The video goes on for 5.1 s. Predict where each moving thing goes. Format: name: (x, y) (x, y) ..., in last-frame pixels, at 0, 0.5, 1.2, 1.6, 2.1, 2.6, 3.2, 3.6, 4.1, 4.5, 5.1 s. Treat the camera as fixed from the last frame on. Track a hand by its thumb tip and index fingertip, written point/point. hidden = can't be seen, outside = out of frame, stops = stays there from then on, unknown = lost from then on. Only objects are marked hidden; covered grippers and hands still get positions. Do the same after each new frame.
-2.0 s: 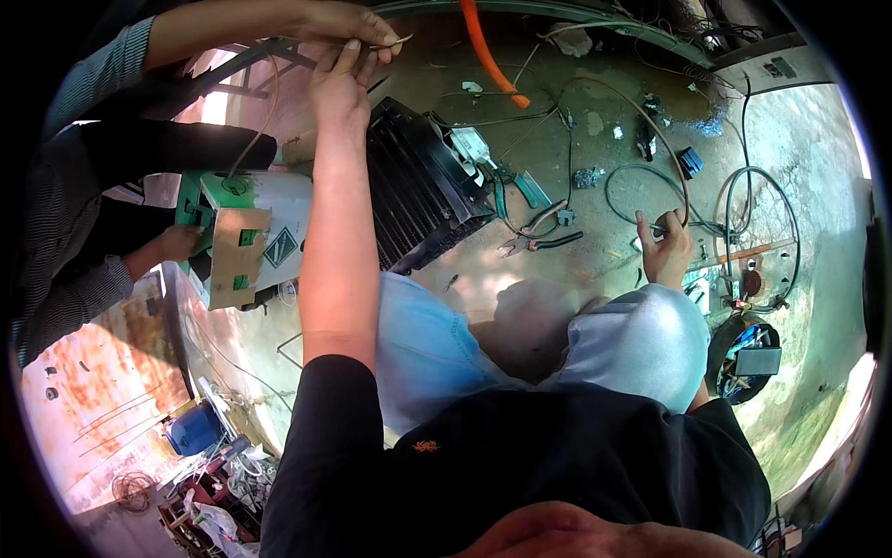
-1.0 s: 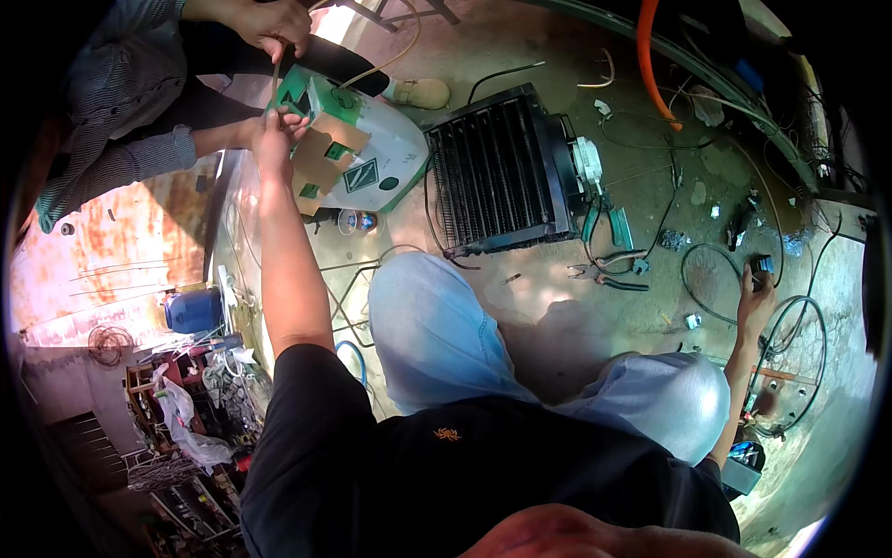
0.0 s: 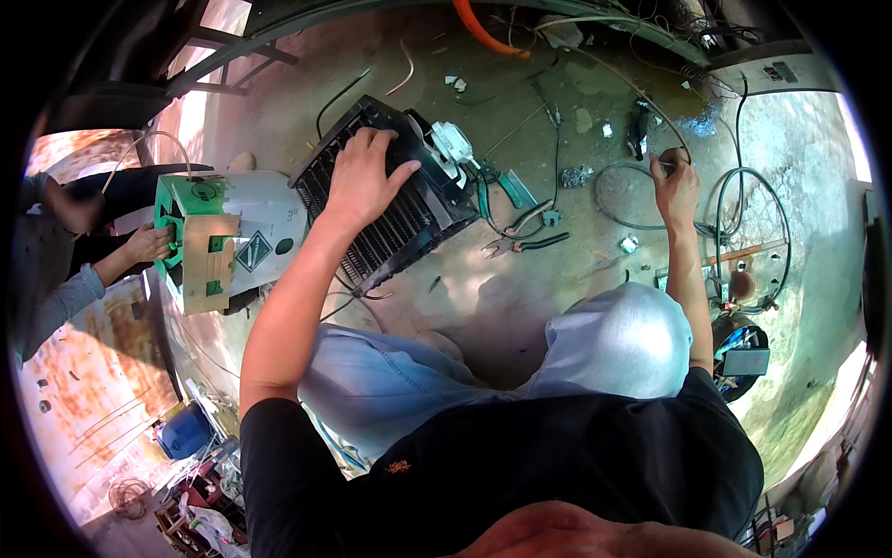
green cordless drill with step bit: hidden hidden hidden hidden (687, 323) (687, 323) (687, 323) (687, 323) (687, 323) (684, 336) (674, 296)
bent copper pipe: (410, 67) (410, 67) (410, 67) (490, 70) outside outside outside outside outside outside (387, 93)
long thin curved copper tube: (644, 95) (638, 80) (641, 84) (680, 109) (669, 113) (678, 138) (718, 149) stops
small dark tube cutter: (668, 165) (670, 157) (672, 164) (676, 156) (650, 183) (640, 200) (671, 275) (661, 299) (633, 304) hidden hidden
left hand: (411, 163)/(389, 136) (455, 219)/(443, 176) (407, 105)/(390, 79) (457, 67)/(470, 64) outside outside outside outside outside outside (368, 49)/(381, 36)
right hand: (654, 158)/(665, 161) (656, 149)/(668, 155) (656, 164)/(666, 167) (657, 158)/(667, 159) (636, 190)/(643, 187) (631, 208)/(634, 200) (668, 265)/(670, 264) (653, 298)/(656, 297) (626, 306)/(629, 304) (640, 355)/(661, 337) (647, 339)/(660, 321)

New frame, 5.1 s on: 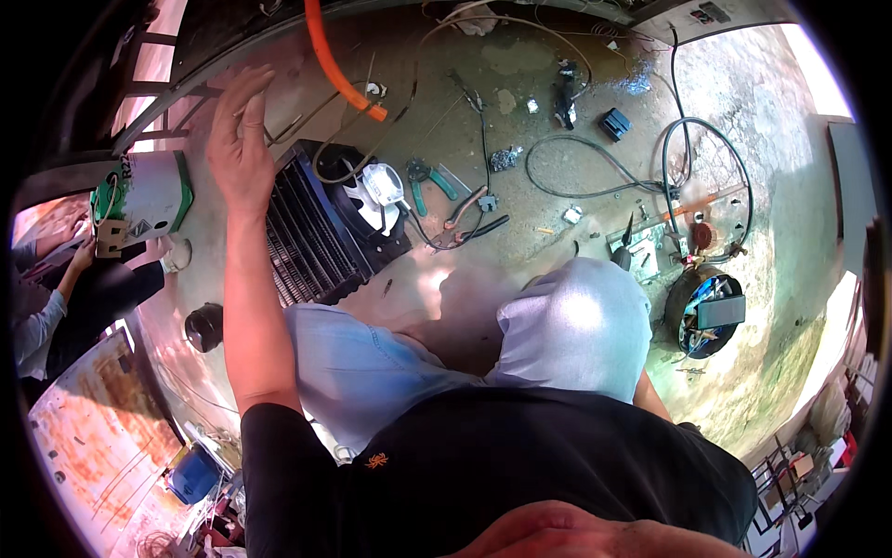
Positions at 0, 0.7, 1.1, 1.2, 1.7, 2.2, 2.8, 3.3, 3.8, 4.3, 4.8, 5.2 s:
green cordless drill with step bit: (622, 259) (294, 94) (143, 287) (144, 291) (156, 340) (200, 361) (197, 363) (115, 191) outside (562, 377) (627, 405) (538, 424)
bent copper pipe: (272, 137) (323, 105) hidden hidden hidden hidden hidden hidden (270, 153) (324, 134) (353, 133) (369, 124)
left hand: (257, 95)/(267, 78) (299, 103)/(302, 87) (252, 156)/(258, 118) (264, 147)/(264, 109) (285, 112)/(265, 81) (288, 115)/(267, 87) (280, 105)/(265, 84) (300, 131)/(289, 115) (277, 138)/(261, 125) (341, 122)/(325, 116) (341, 114)/(372, 127) (358, 100)/(384, 117)
right hand: (611, 305)/(621, 285) (365, 168)/(348, 101) (169, 300)/(177, 270) (170, 301)/(178, 275) (174, 326)/(178, 307) (228, 326)/(229, 314) (224, 327)/(225, 314) (126, 277)/(125, 243) (351, 245)/(397, 2) (594, 309)/(598, 211) (631, 344)/(645, 244) (588, 348)/(604, 265)

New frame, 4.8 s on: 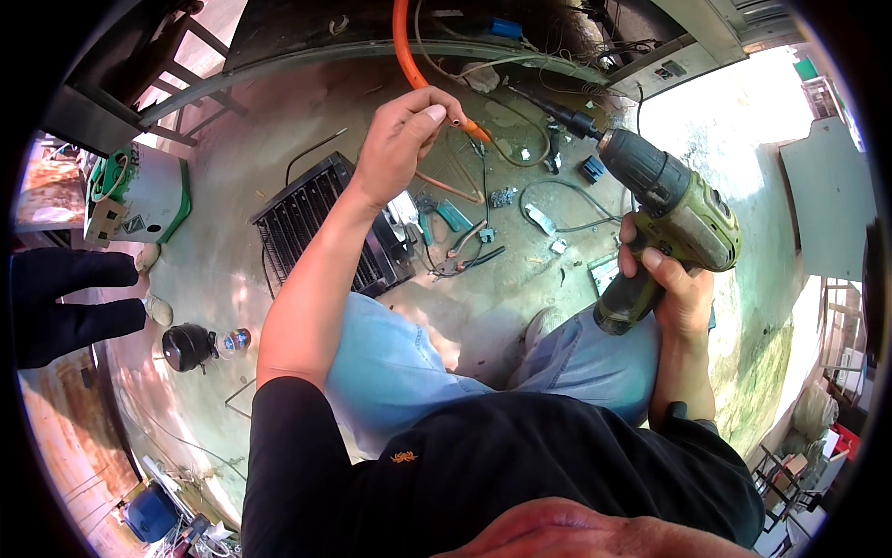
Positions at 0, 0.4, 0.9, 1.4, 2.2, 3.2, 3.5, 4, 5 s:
green cordless drill with step bit: (675, 216) (650, 234) (649, 233) (646, 245) (598, 286) (594, 297) (593, 299) (591, 299) (586, 295)
bent copper pipe: (449, 123) (460, 120) (479, 124) (486, 127) (477, 158) (475, 165) (474, 170) stops
left hand: (447, 106)/(457, 125) (462, 99)/(463, 121) (485, 106)/(479, 125) (493, 110)/(483, 130) (479, 130)/(452, 162) (480, 135)/(445, 167) (477, 138)/(445, 170) (474, 140)/(440, 171) (474, 141)/(436, 167)
right hand: (650, 258)/(643, 200) (620, 274)/(619, 220) (620, 277)/(617, 233) (616, 281)/(613, 242) (587, 308)/(591, 254) (590, 301)/(590, 261) (584, 310)/(590, 259) (580, 314)/(586, 259) (577, 312)/(582, 257)

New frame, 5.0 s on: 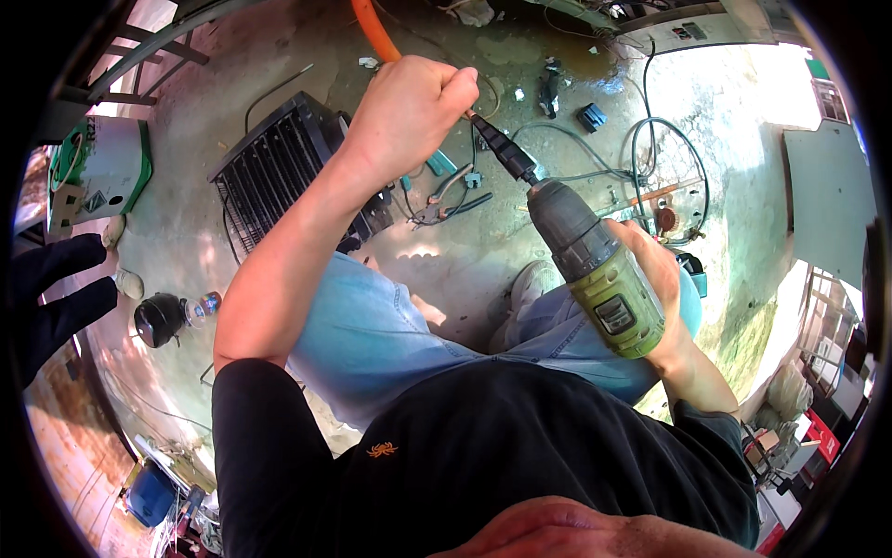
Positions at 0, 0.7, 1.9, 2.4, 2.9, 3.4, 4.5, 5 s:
green cordless drill with step bit: (599, 272) (616, 246) (640, 256) (641, 250) (679, 213) (680, 217) (669, 223) (639, 240)
bent copper pipe: (467, 113) (463, 86) (445, 67) (457, 71) (443, 67) (456, 69) (470, 76) (485, 78)
left hand: (473, 75)/(422, 105) (460, 58)/(454, 86) (450, 34)/(435, 71) (460, 35)/(447, 75) (446, 30)/(432, 86) (457, 34)/(450, 86) (473, 42)/(449, 88) (484, 50)/(454, 91)
right hand: (585, 288)/(599, 228) (619, 248)/(610, 203) (611, 267)/(631, 206) (615, 272)/(634, 207) (637, 251)/(636, 205) (643, 259)/(640, 203) (630, 266)/(625, 218) (611, 268)/(626, 212)

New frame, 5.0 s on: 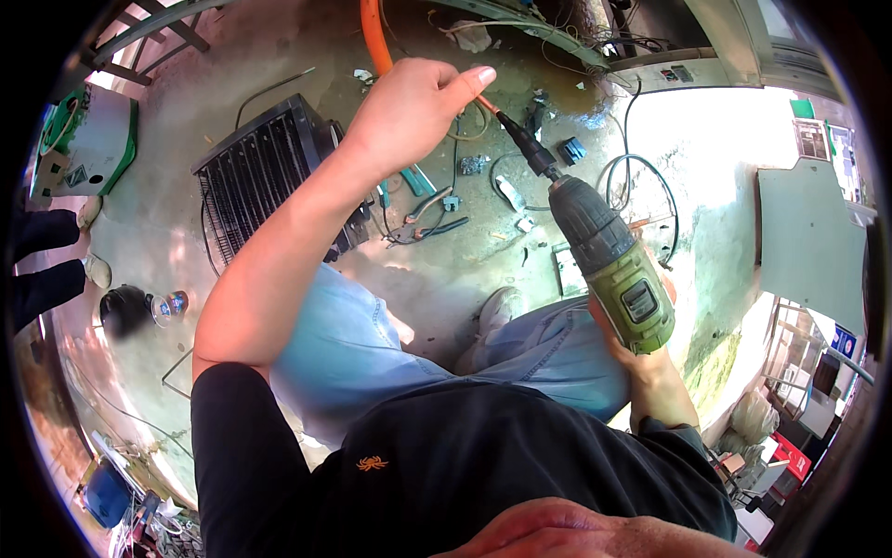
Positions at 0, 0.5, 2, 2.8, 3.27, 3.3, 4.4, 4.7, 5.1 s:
green cordless drill with step bit: (616, 268) (605, 273) (602, 297) (604, 294) (604, 294) (604, 294) (605, 293) (608, 282) (609, 277)
bent copper pipe: (485, 103) (474, 108) (479, 124) (479, 125) (478, 126) (478, 126) (478, 125) (475, 119) (469, 109)
left hand: (489, 76)/(452, 112) (476, 77)/(455, 115) (471, 93)/(428, 130) (472, 86)/(434, 131) (470, 91)/(431, 130) (470, 90)/(432, 130) (471, 87)/(438, 134) (465, 86)/(425, 124) (467, 78)/(435, 120)
right hand: (587, 294)/(605, 242) (585, 289)/(602, 234) (578, 304)/(598, 255) (579, 303)/(598, 256) (577, 303)/(595, 255) (577, 303)/(595, 254) (575, 311)/(594, 255) (577, 298)/(591, 252) (578, 292)/(594, 242)

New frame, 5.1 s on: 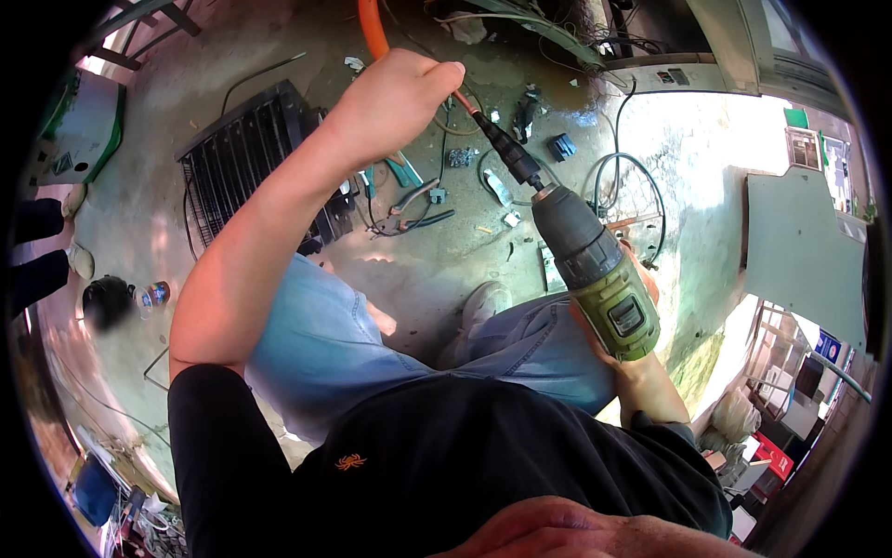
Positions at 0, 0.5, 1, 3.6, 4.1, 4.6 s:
green cordless drill with step bit: (599, 276) (628, 266) (670, 227) (523, 264) stops
bent copper pipe: (463, 100) (436, 80) (412, 73) (318, 77) (265, 162) hidden
left hand: (462, 69)/(426, 110) (441, 49)/(422, 88) (422, 38)/(389, 74) (320, 58)/(280, 114) (292, 52)/(256, 119) (322, 43)/(300, 114)
right hand: (566, 290)/(584, 241) (593, 280)/(612, 237) (635, 254)/(649, 223) unknown

